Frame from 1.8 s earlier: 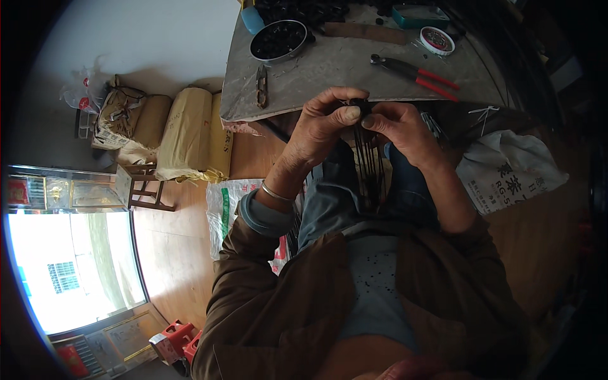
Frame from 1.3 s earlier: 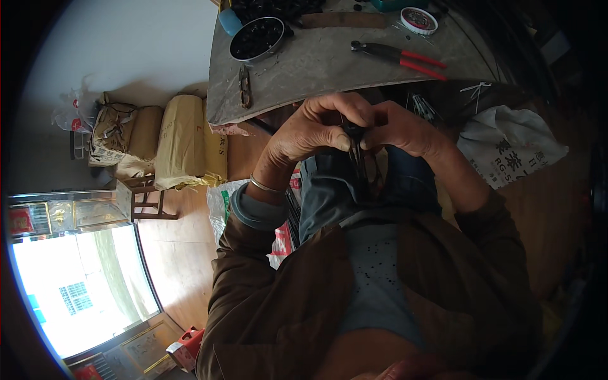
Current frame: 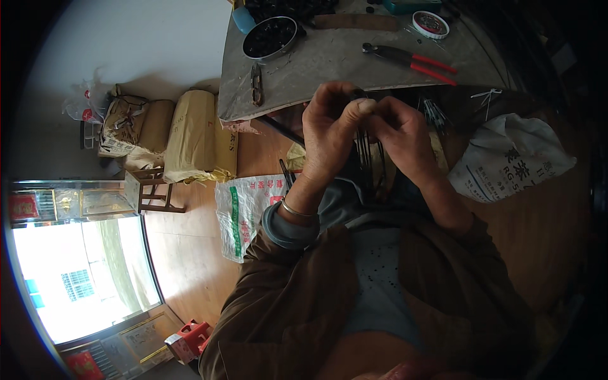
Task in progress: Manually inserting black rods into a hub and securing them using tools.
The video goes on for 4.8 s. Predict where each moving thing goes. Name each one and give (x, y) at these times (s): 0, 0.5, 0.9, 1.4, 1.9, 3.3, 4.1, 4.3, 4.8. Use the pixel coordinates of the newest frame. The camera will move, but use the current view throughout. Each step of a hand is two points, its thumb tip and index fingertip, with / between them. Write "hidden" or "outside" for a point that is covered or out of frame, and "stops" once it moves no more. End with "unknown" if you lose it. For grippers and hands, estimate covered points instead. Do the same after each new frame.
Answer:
black rod assembly with hub: (365, 152) (373, 160) (371, 164) (363, 157) (366, 156) (344, 154) (339, 164) (342, 165) (343, 174)
red-handled pincers: (410, 60) (410, 60) (410, 60) (410, 60) (410, 60) (400, 39) (389, 119) (385, 138) (390, 126)
left hand: (369, 101)/(357, 92) (362, 102)/(359, 96) (357, 109)/(369, 106) (355, 96)/(364, 92) (362, 92)/(361, 91) (309, 92)/(343, 106) (308, 90)/(342, 104) (307, 89)/(345, 105) (302, 96)/(345, 114)
right hand: (364, 121)/(371, 125) (363, 119)/(377, 125) (359, 133)/(372, 127) (370, 105)/(375, 96) (381, 90)/(388, 92) (415, 60)/(422, 56) (403, 147)/(410, 122) (406, 166)/(401, 162) (408, 148)/(405, 126)

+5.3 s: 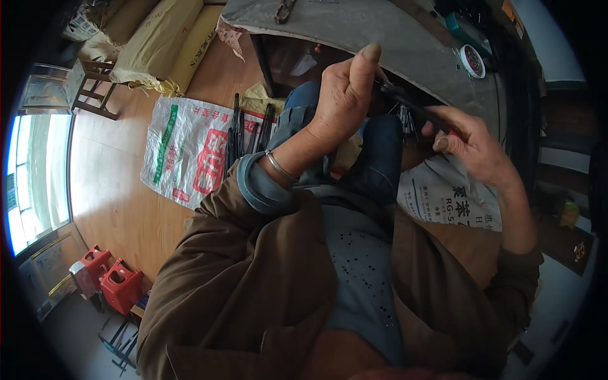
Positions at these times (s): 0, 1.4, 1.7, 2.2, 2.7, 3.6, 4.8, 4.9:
black rod assembly with hub: (333, 157) (339, 145) (349, 135) (393, 107) (387, 101) (318, 138) stops
red-handled pincers: (425, 114) (411, 140) (406, 138) (487, 62) (490, 57) (384, 55) (377, 61) (376, 63)
left hand: (373, 47)/(383, 87) (380, 51)/(386, 98) (377, 46)/(387, 93) (358, 37)/(381, 82) (367, 45)/(387, 80) (335, 54)/(361, 49) (336, 53)/(361, 56) (333, 51)/(359, 56)
right hand: (437, 136)/(433, 124) (403, 142)/(405, 167) (392, 146)/(397, 163) (473, 59)/(477, 60) (479, 49)/(478, 52) (366, 50)/(364, 71) (353, 60)/(352, 73) (349, 64)/(349, 74)

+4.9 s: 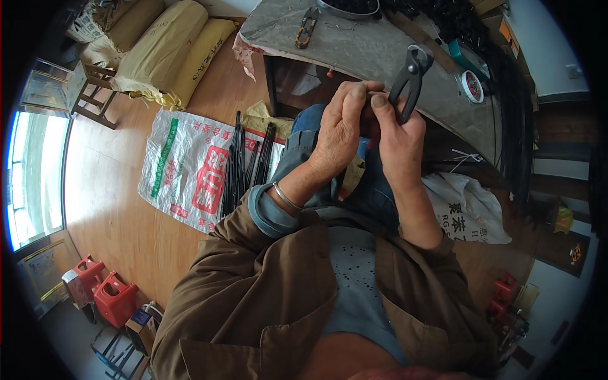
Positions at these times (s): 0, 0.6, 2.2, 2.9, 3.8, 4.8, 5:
black rod assembly with hub: (342, 173) (340, 168) hidden (248, 142) (248, 155) hidden hidden
red-handled pincers: (402, 103) (404, 170) (446, 87) (465, 102) stops
bundle of long black ribs: hidden hidden hidden hidden (526, 88) (481, 17) outside
left hand: (358, 85)/(378, 90) (355, 65)/(384, 114) unknown
right hand: (373, 99)/(369, 107) (399, 167)/(378, 157) (441, 87)/(454, 80) (507, 111)/(511, 111) (542, 112)/(541, 119) (456, 73)/(446, 83) (453, 35)/(440, 42)

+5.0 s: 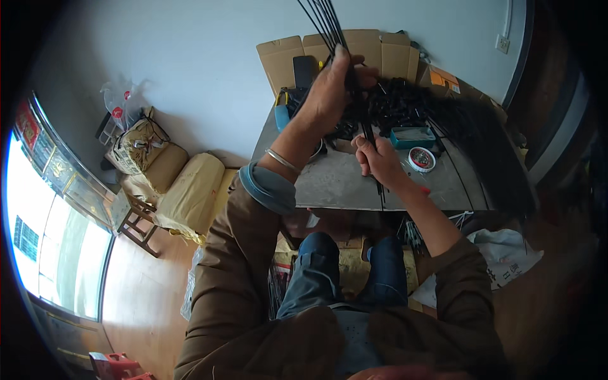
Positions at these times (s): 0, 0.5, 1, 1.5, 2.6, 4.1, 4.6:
bundle of long black ribs: (357, 95) (356, 124) (346, 93) (345, 87) (365, 119) (362, 176) (365, 172)
left hand: (353, 62)/(368, 75) (358, 94)/(369, 110) (348, 63)/(356, 65) (354, 59)/(360, 63) (366, 90)/(376, 92) (365, 200)/(374, 197) (371, 198)/(375, 190)
right hand: (358, 143)/(356, 152) (355, 155)/(358, 165) (349, 146)/(349, 156) (339, 151)/(340, 159) (423, 163)/(410, 159) (394, 190)/(395, 175) (368, 125)/(355, 124)

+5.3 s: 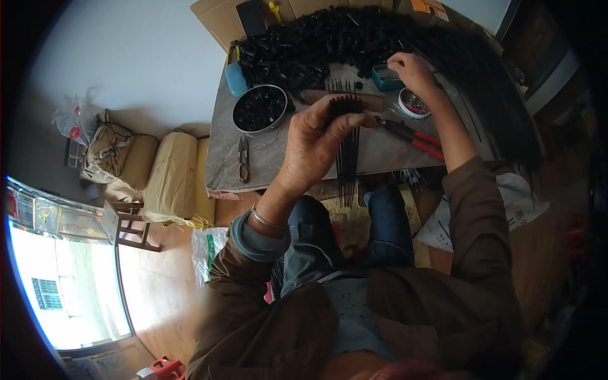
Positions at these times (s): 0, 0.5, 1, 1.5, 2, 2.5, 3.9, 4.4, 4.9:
bundle of long black ribs: (348, 142) (346, 142) (344, 142) (349, 143) (355, 146) (352, 148) (361, 142) (355, 138) (355, 153)
thin metal wire: hidden hidden (368, 93) (374, 97) (377, 98) (374, 99) (366, 85) (364, 86) (408, 113)
right hand: (387, 71)/(386, 67) (390, 44)/(391, 42) (382, 97)/(377, 89) (384, 97)/(381, 90) (385, 103)/(385, 92) (365, 114)/(381, 94) (397, 69)/(397, 65) (389, 60)/(391, 58) (403, 66)/(402, 65)

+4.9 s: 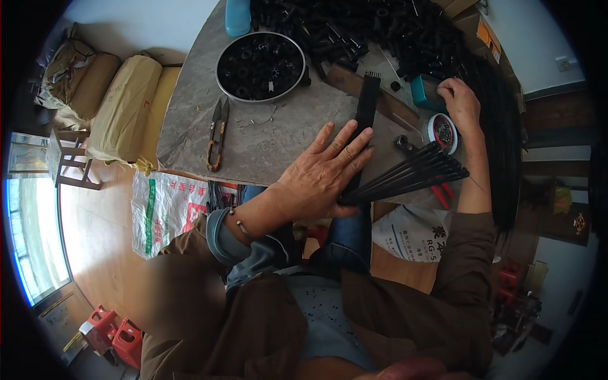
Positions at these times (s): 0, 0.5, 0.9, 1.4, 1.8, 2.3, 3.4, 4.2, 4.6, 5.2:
bundle of long black ribs: (366, 171) (363, 169) (360, 170) (357, 171) (357, 171) (357, 170) (358, 168) (359, 168) (359, 163) (351, 166)
thin metal wire: (447, 160) (429, 186) (425, 187) (421, 189) (423, 183) (396, 179) (400, 163) (404, 158) (390, 154) (360, 179)
right hand: (445, 87)/(444, 85) (395, 86)/(394, 81) (393, 88)/(392, 83) (392, 87)/(391, 82) (392, 88)/(392, 83) (392, 83)/(390, 79) (389, 83)/(389, 81) (397, 79)/(396, 73) (432, 66)/(431, 63) (437, 90)/(438, 89)

